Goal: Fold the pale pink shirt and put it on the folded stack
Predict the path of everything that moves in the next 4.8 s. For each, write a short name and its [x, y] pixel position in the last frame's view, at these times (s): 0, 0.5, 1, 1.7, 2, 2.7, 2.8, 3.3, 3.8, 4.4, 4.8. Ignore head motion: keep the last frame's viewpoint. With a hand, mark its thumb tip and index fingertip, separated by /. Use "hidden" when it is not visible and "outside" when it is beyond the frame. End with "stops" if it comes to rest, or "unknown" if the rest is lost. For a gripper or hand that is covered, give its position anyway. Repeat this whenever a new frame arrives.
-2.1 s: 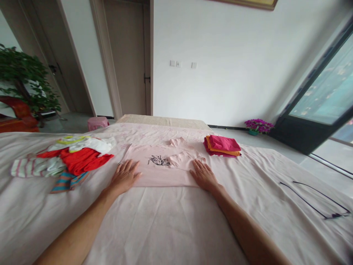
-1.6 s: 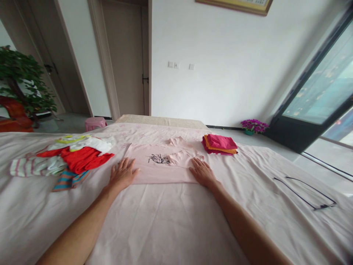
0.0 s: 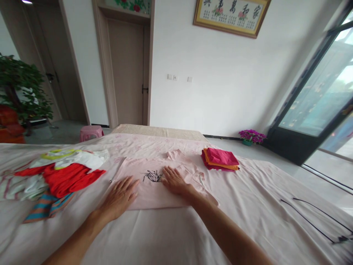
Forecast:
pale pink shirt: [158, 182] [158, 182] [154, 182] [158, 189] [157, 191] [160, 192] [162, 192] [162, 193] [159, 194] [156, 195] [155, 194]
left hand: [134, 194]/[138, 182] [128, 163]/[132, 161] [128, 159]/[129, 157] unknown
right hand: [162, 180]/[163, 170] [166, 166]/[164, 160] [183, 155]/[183, 153] [195, 180]/[190, 175] [197, 186]/[189, 182] [202, 200]/[192, 196] [200, 198]/[194, 197] [211, 185]/[205, 191] [214, 198]/[215, 201] [205, 195]/[201, 191] [198, 200]/[193, 188]

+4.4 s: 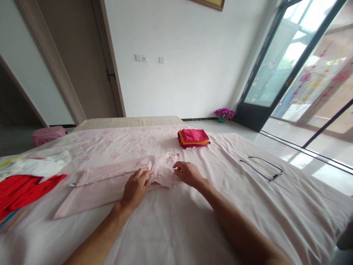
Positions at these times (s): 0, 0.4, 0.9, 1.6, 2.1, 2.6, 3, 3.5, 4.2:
left hand: [150, 178]/[154, 173] [150, 180]/[156, 175] [151, 179]/[156, 177] [166, 189]/[168, 175] [168, 189]/[168, 173] [169, 193]/[170, 176] [169, 196]/[172, 179] [144, 175]/[153, 170] [106, 176]/[102, 167]
right hand: [178, 171]/[174, 169] [173, 177]/[168, 168] [175, 171]/[172, 168] [176, 163]/[173, 163] [169, 151]/[169, 153] [168, 151]/[168, 153] [167, 149]/[167, 151] [157, 168]/[155, 161] [157, 174]/[155, 164]

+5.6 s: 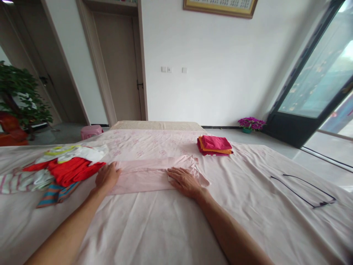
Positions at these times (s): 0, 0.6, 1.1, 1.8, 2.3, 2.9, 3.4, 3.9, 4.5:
pale pink shirt: [153, 175] [153, 175] [167, 174] [173, 172] [173, 171] [171, 173] [159, 175] [162, 174] [162, 174]
left hand: [120, 168]/[115, 164] [120, 168]/[117, 169] [148, 160]/[146, 162] [164, 159]/[165, 164] [168, 177]/[172, 170] [151, 166]/[149, 165] [135, 168]/[134, 161] [156, 182]/[156, 167] [162, 191]/[166, 178]
right hand: [172, 182]/[167, 173] [172, 181]/[167, 173] [173, 182]/[167, 173] [176, 178]/[171, 176] [175, 177]/[169, 173] [176, 175]/[176, 179] [177, 177]/[174, 178] [195, 164]/[191, 163] [191, 170]/[188, 169]

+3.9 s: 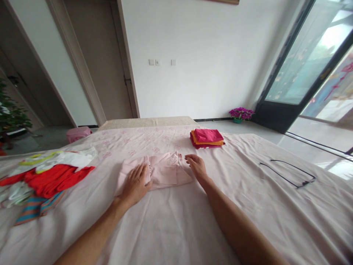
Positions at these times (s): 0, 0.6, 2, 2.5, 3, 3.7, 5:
pale pink shirt: [156, 172] [156, 172] [148, 173] [141, 177] [148, 174] stops
left hand: [150, 181]/[149, 166] [156, 190]/[160, 176] [127, 171]/[125, 170] [129, 163]/[127, 152] [159, 190]/[161, 177] [155, 168]/[155, 166] [148, 169]/[145, 166]
right hand: [188, 159]/[184, 158] [185, 165]/[182, 164] stops

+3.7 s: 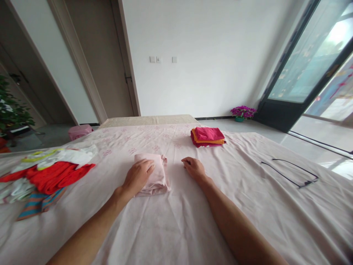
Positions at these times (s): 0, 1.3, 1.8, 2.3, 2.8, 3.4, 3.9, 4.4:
pale pink shirt: [149, 174] [150, 174] [159, 179] [159, 182] [157, 182] [149, 179] [147, 181] [143, 182]
left hand: [154, 166]/[155, 164] [148, 167]/[145, 164] [163, 198]/[170, 182] [139, 180]/[135, 171] [144, 178]/[140, 170] [133, 171]/[137, 161] [132, 177]/[130, 171] [128, 164]/[129, 156]
right hand: [185, 163]/[182, 162] [185, 163]/[182, 162] [185, 163]/[182, 162] [179, 164]/[177, 163] [171, 174]/[172, 167] [179, 168]/[175, 160] [165, 171]/[165, 159] [159, 174]/[157, 167]

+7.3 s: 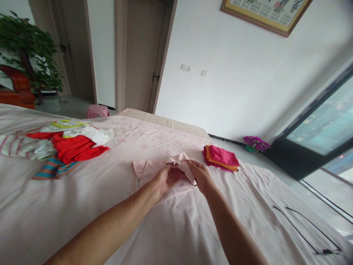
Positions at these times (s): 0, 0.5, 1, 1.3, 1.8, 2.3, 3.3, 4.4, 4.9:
pale pink shirt: [168, 180] [166, 183] [167, 181] [165, 183] [162, 181] [160, 179] [161, 181] [162, 181] [146, 182]
left hand: [173, 165]/[177, 168] [172, 162]/[171, 160] [174, 152]/[174, 156] [171, 154]/[171, 159] [162, 163]/[161, 158] [146, 166]/[144, 156] [160, 176]/[158, 164] [159, 178]/[161, 168] [149, 156]/[144, 150]
right hand: [187, 161]/[182, 163] [191, 164]/[186, 166] [186, 179]/[181, 173] [182, 179]/[177, 174] [170, 183]/[165, 180] [154, 191]/[149, 188] [164, 178]/[158, 172] [176, 173]/[173, 171] [153, 183]/[148, 168]

